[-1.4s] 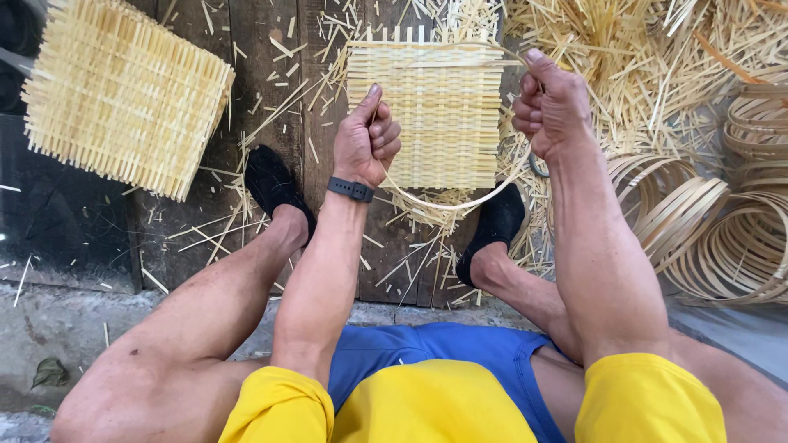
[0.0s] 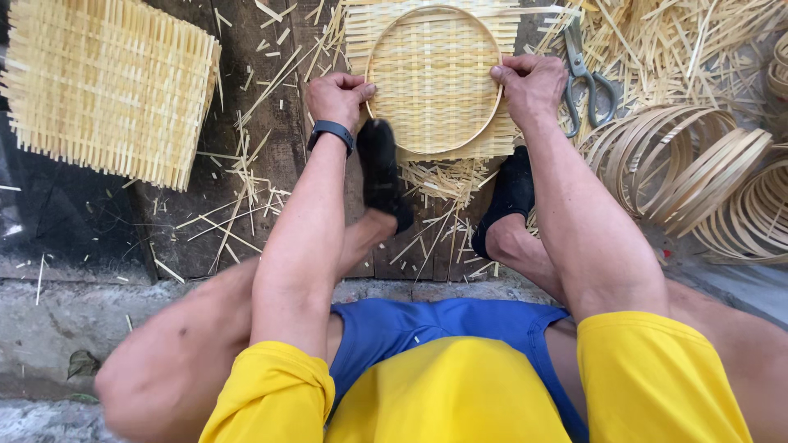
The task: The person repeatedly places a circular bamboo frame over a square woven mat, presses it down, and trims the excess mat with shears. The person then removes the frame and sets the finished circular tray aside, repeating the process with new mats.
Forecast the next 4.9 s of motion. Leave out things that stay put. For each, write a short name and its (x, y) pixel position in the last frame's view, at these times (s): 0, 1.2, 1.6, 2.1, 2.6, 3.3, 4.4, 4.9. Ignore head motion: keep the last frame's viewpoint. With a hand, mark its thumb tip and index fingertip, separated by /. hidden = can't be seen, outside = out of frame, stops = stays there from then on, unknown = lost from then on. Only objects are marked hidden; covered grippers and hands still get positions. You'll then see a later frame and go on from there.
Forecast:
woven bamboo mat: (431, 76) (445, 73) (433, 76) (432, 89) (431, 88) (429, 96) (434, 79) (440, 73)
thin bamboo hoop: (433, 80) (441, 80) (433, 83) (432, 92) (431, 91) (429, 99) (430, 84) (433, 79)
large metal shears: (581, 74) (581, 74) (581, 74) (581, 74) (581, 74) (581, 74) (563, 91) (553, 145)
left hand: (372, 89)/(361, 83) (430, 5)/(428, 0) (423, 4)/(421, 18) (420, 7)/(414, 24) (418, 7)/(411, 25) (379, 36)/(381, 68) (423, 109)/(373, 76) (460, 98)/(415, 27)
right hand: (498, 71)/(504, 58) (396, 144)/(395, 94) (436, 13)/(441, 2) outside/(477, 21) outside/(670, 17) (391, 23)/(412, 36) (554, 133)/(583, 109) (535, 158)/(546, 169)

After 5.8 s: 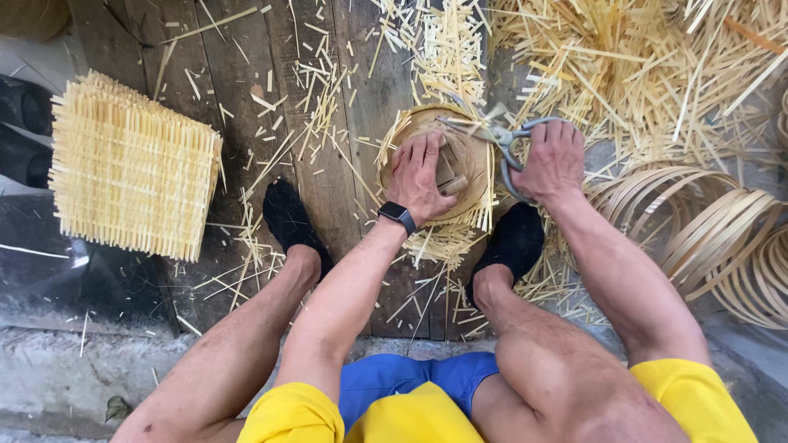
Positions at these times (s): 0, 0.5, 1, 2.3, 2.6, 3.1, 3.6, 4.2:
large metal shears: (500, 137) (506, 135) (514, 136) (508, 134) (498, 127) (506, 131) (513, 133) (521, 130)
left hand: (456, 192)/(437, 128) (441, 210)/(458, 137) (439, 198)/(428, 132) (442, 194)/(415, 130) (437, 202)/(442, 133) (449, 199)/(441, 134) (456, 194)/(438, 130) (460, 197)/(457, 143)
right hand: (527, 153)/(551, 147) (537, 146)/(553, 143) (546, 145)/(558, 145) (533, 139)/(556, 139) (525, 143)/(549, 134) (534, 140)/(547, 136) (547, 136)/(554, 135) (554, 151)/(562, 132)

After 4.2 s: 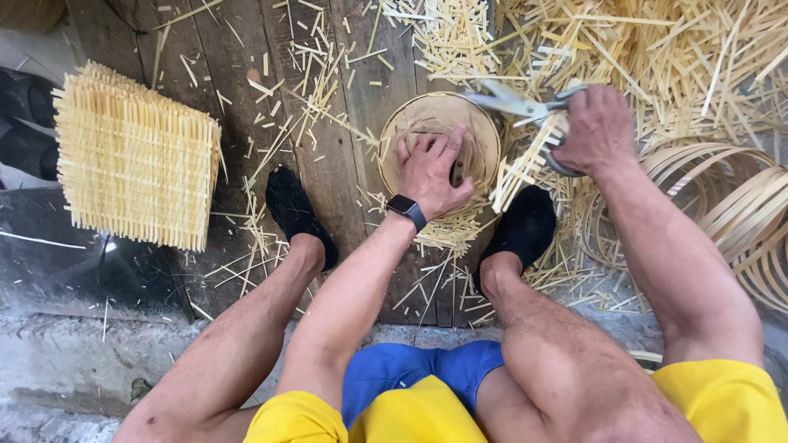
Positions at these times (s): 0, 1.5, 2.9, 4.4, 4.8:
woven bamboo mat: (440, 153) (456, 160) (452, 145) (379, 88) hidden
thin bamboo hoop: (440, 153) (456, 160) (452, 145) (379, 88) hidden
round wooden mold with block base: (440, 153) (454, 163) (452, 145) (537, 161) (478, 149)
large metal shears: (534, 111) (587, 97) stops
left hand: (468, 184)/(465, 125) (401, 148)/(395, 149) (418, 183)/(421, 183) (369, 130)/(379, 130) (444, 124)/(447, 126)
right hand: (571, 131)/(581, 110) (629, 9)/(558, 21) (484, 187)/(482, 192) (578, 184)/(564, 145) (538, 171)/(499, 132)

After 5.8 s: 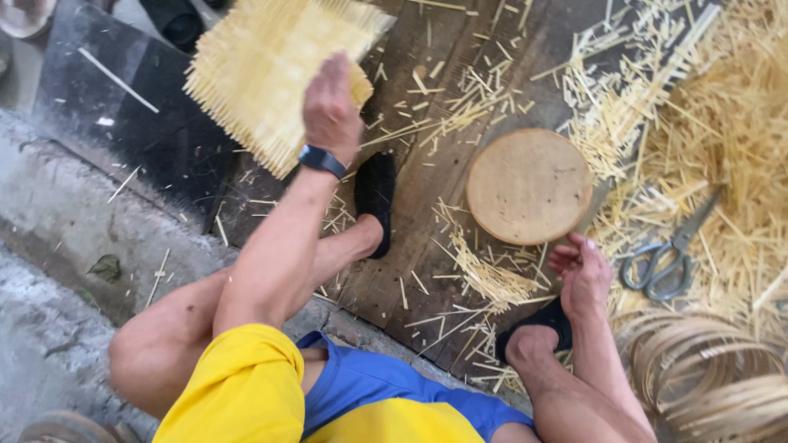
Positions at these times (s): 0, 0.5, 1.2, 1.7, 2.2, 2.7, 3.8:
woven bamboo mat: (293, 68) (543, 197) (531, 193) stops
thin bamboo hoop: hidden hidden hidden outside outside outside (594, 258)
bunch of bamboo hoops: outside outside outside outside outside outside (764, 394)
left hand: (334, 85)/(342, 49) (500, 260)/(525, 220) (462, 186)/(459, 176) (453, 164)/(446, 154) (451, 158)/(446, 150) (442, 148)/(439, 139) (545, 167)/(538, 194)
right hand: (588, 242)/(568, 238) (576, 234)/(586, 226) (578, 237)/(591, 230) outside (717, 396)/(724, 391) (754, 414)/(759, 409) (729, 250)/(683, 264)

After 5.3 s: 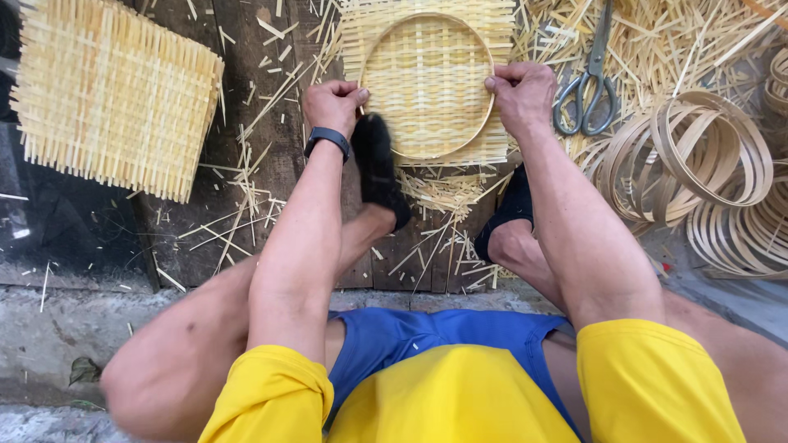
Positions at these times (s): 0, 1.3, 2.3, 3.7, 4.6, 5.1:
large metal shears: (593, 71) (593, 71) (593, 71) (593, 71) (593, 71) (580, 98)
woven bamboo mat: (426, 79) (444, 74) (428, 91) (422, 102) (440, 98) (448, 121)
thin bamboo hoop: (426, 86) (430, 80) (428, 91) (422, 102) (440, 98) (448, 127)
left hand: (364, 93)/(357, 86) (421, 8)/(415, 16) (423, 10)/(408, 32) (360, 68)/(369, 89) (392, 69)/(388, 69) (427, 168)/(432, 155)
right hand: (492, 83)/(495, 73) (396, 136)/(391, 95) (471, 11)/(465, 41) (363, 42)/(407, 54) (535, 14)/outside (569, 140)/(587, 129)

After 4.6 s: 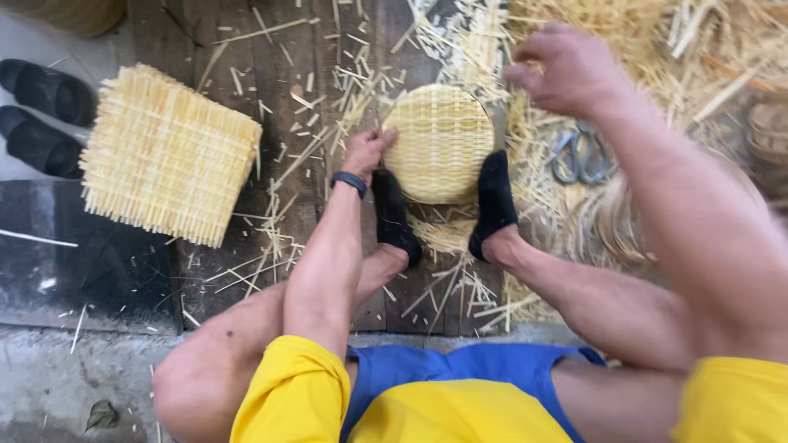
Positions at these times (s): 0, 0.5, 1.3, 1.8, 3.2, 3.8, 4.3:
round wooden mold with block base: hidden (443, 166) (431, 160) (434, 148) (454, 163) (456, 160) (452, 166)
large metal shears: (581, 138) (563, 136) (554, 218) (541, 211) (497, 166) (516, 173) (506, 162)
woven bamboo mat: (437, 143) (443, 161) (432, 157) (437, 144) (455, 163) (455, 162) (450, 167)
thin bamboo hoop: (437, 143) (443, 166) (431, 160) (434, 148) (454, 163) (456, 160) (452, 166)
left hand: (394, 122)/(392, 122) (427, 201)/(431, 190) (473, 181)/(427, 129) (462, 176)/(437, 116) (462, 196)/(456, 126) (486, 177)/(452, 128) (474, 191)/(470, 143)
right hand: (503, 74)/(520, 57) (555, 173)/(571, 164) (538, 214)/(551, 219) (526, 203)/(543, 213) (528, 167)/(548, 160) (541, 167)/(557, 160) (527, 173)/(555, 154)

